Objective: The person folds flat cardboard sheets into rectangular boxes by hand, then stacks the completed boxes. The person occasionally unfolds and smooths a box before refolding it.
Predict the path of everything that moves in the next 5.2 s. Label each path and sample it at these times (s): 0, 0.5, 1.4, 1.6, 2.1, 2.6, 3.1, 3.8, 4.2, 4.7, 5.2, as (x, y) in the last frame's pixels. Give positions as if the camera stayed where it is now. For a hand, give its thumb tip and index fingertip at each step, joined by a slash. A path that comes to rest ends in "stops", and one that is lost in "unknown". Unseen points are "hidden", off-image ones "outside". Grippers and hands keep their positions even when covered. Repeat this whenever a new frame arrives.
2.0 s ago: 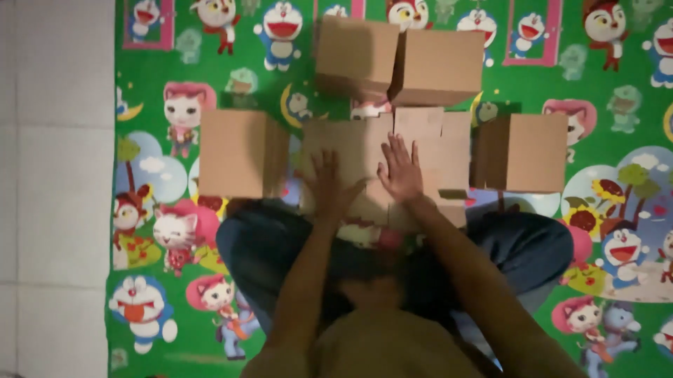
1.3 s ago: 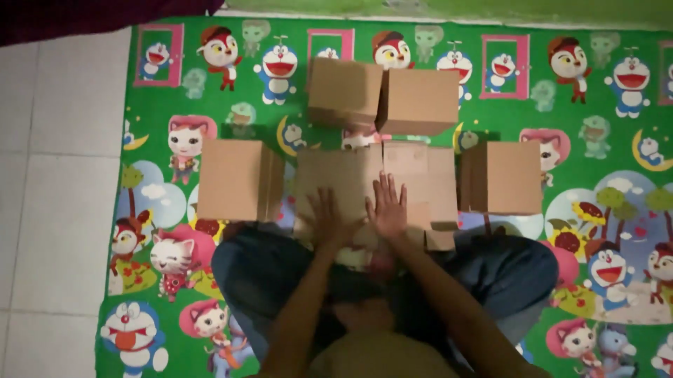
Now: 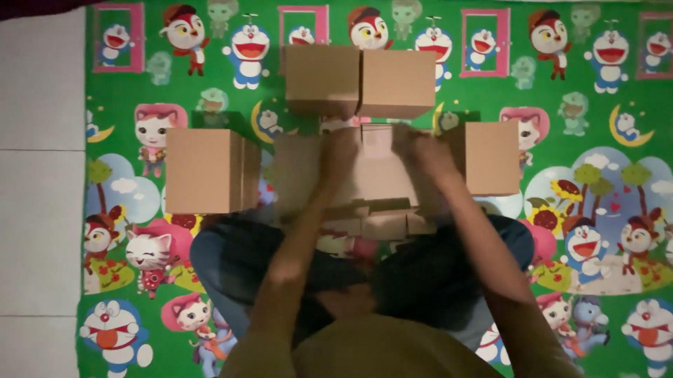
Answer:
brown cardboard sheet with flaps (box blank): (355, 173) (353, 185) (346, 185) (345, 188) (343, 183) (342, 185) (342, 181) (348, 181) (349, 179) (348, 183) (358, 176)
left hand: (358, 145)/(355, 129) (379, 185)/(384, 156) (378, 204)/(379, 181) (382, 203)/(382, 181) (370, 200)/(370, 176) (366, 200)/(375, 171) (359, 202)/(364, 168) (346, 177)/(336, 143) (345, 194)/(348, 169) (347, 199)/(348, 173) (324, 179)/(324, 156)
right hand: (408, 144)/(408, 137) (415, 156)/(414, 142) (406, 188)/(402, 155) (406, 165)/(404, 139) (403, 190)/(398, 170) (379, 196)/(384, 170) (389, 195)/(383, 168) (372, 193)/(376, 169) (375, 198)/(368, 173) (371, 197)/(379, 167) (375, 193)/(394, 166)

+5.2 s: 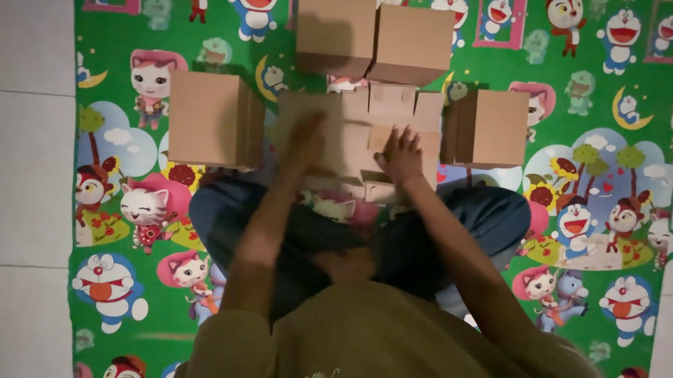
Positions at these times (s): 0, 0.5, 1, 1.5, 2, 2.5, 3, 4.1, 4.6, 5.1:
brown cardboard sheet with flaps (box blank): (360, 138) (355, 148) (356, 144) (354, 148) (355, 144) (358, 145) (356, 151) (358, 169) (356, 174) (362, 177)
left hand: (321, 141)/(323, 117) (289, 119)/(286, 111) (296, 141)/(288, 109) (294, 134)/(282, 107) (300, 140)/(295, 116) (315, 151)/(304, 122) (321, 159)/(314, 124) (428, 196)/(428, 198) (376, 215)/(374, 207) (380, 227)/(383, 208)
right hand: (375, 156)/(395, 129) (354, 115)/(359, 128) (339, 128)/(330, 98) (337, 133)/(331, 104) (330, 135)/(323, 123) (318, 132)/(313, 124) (328, 140)/(324, 123) (398, 211)/(407, 205) (383, 218)/(388, 218) (396, 221)/(398, 226)

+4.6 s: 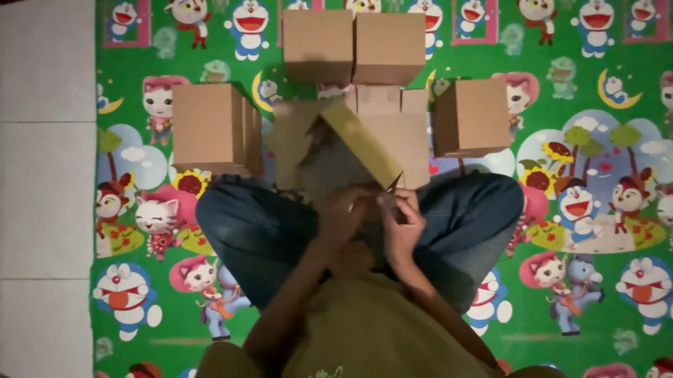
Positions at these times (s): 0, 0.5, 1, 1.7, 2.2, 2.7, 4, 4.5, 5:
brown cardboard sheet with flaps (box blank): (347, 158) (350, 156) (349, 152) (348, 158) (349, 170) (357, 157) (365, 160) (356, 159) (357, 158)
left hand: (370, 198)/(367, 189) (373, 205)/(374, 186) (371, 197)/(370, 182) (361, 205)/(365, 192) (378, 214)/(380, 195) (398, 185)/(403, 175) (398, 233)/(395, 222) (381, 215)/(375, 217) (394, 214)/(390, 207)
right hand: (375, 197)/(380, 197) (382, 192)/(385, 197) (383, 200)/(380, 189) (376, 213)/(376, 204) (382, 207)/(397, 201) (408, 200)/(436, 175) (398, 209)/(398, 198) (414, 205)/(413, 202) (398, 198)/(402, 194)

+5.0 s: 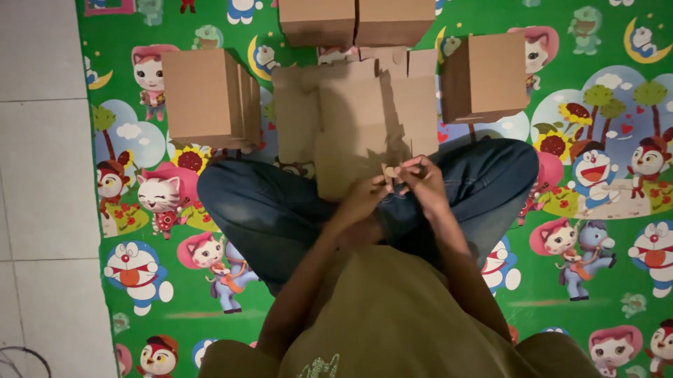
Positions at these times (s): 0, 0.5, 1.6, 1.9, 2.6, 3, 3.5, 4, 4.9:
brown cardboard sheet with flaps (box blank): (355, 130) (356, 131) (370, 120) (368, 120) (372, 120) (369, 119) (366, 116) (343, 126) (348, 161)
left hand: (395, 188)/(391, 180) (397, 190)/(385, 178) (395, 189)/(393, 176) (395, 183)/(392, 170) (387, 185)/(393, 170) (399, 138)/(397, 145) (389, 129)/(385, 128) (391, 162)/(386, 159) (393, 154)/(383, 152)
right hand: (398, 171)/(403, 167) (398, 187)/(404, 176) (400, 189)/(406, 178) (400, 185)/(404, 177) (393, 180)/(402, 167) (400, 192)/(413, 160) (402, 162)/(411, 149) (397, 152)/(402, 145) (399, 156)/(399, 152)

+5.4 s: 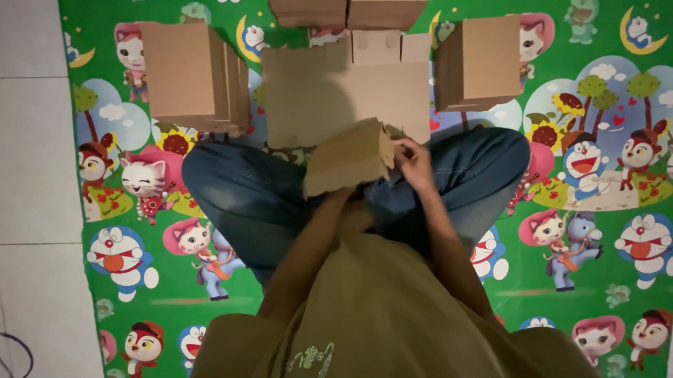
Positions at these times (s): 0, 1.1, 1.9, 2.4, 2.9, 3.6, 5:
brown cardboard sheet with flaps (box blank): (347, 158) (376, 135) (348, 114) (353, 127) (325, 128) (336, 124) (335, 125)
left hand: (377, 140)/(374, 137) (344, 168)/(350, 156) (355, 155)/(353, 155) (361, 167)/(357, 162) (350, 154)/(343, 165) (359, 149)/(357, 146) (355, 154)/(358, 147)
right hand: (394, 151)/(393, 143) (393, 127)/(404, 139) (368, 176)/(386, 172) (396, 152)/(403, 145) (371, 155)/(381, 146) (372, 150)/(377, 147) (360, 155)/(362, 149)

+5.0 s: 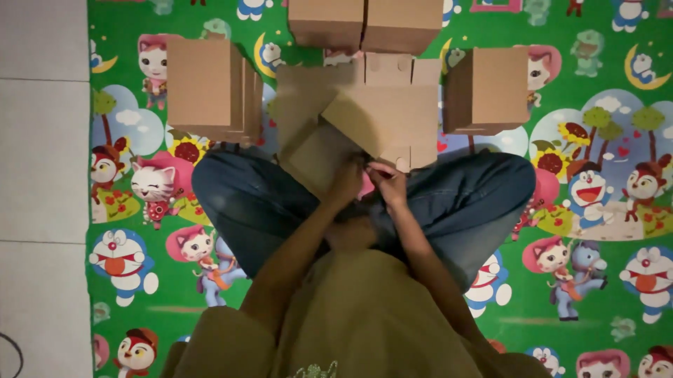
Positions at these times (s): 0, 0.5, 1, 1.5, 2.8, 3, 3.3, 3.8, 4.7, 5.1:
brown cardboard sheet with flaps (box blank): (345, 139) (346, 133) (350, 135) (353, 134) (368, 118) (370, 119) (377, 117) (362, 117) (347, 129) (351, 128)
left hand: (363, 167)/(366, 162) (370, 160)/(371, 159) (379, 158)/(375, 166) (375, 166)/(382, 148) (347, 179)/(347, 173) (342, 171)/(337, 176) (354, 178)/(347, 171) (350, 183)/(347, 182) (360, 182)/(359, 178) (365, 191)/(360, 180)
right hand: (367, 169)/(370, 164) (372, 166)/(381, 162) (373, 163)/(383, 158) (382, 162)/(380, 166) (352, 167)/(364, 161) (364, 177)/(371, 165) (381, 169)/(384, 172) (364, 177)/(365, 174) (374, 183)/(371, 181) (368, 183)/(373, 186)

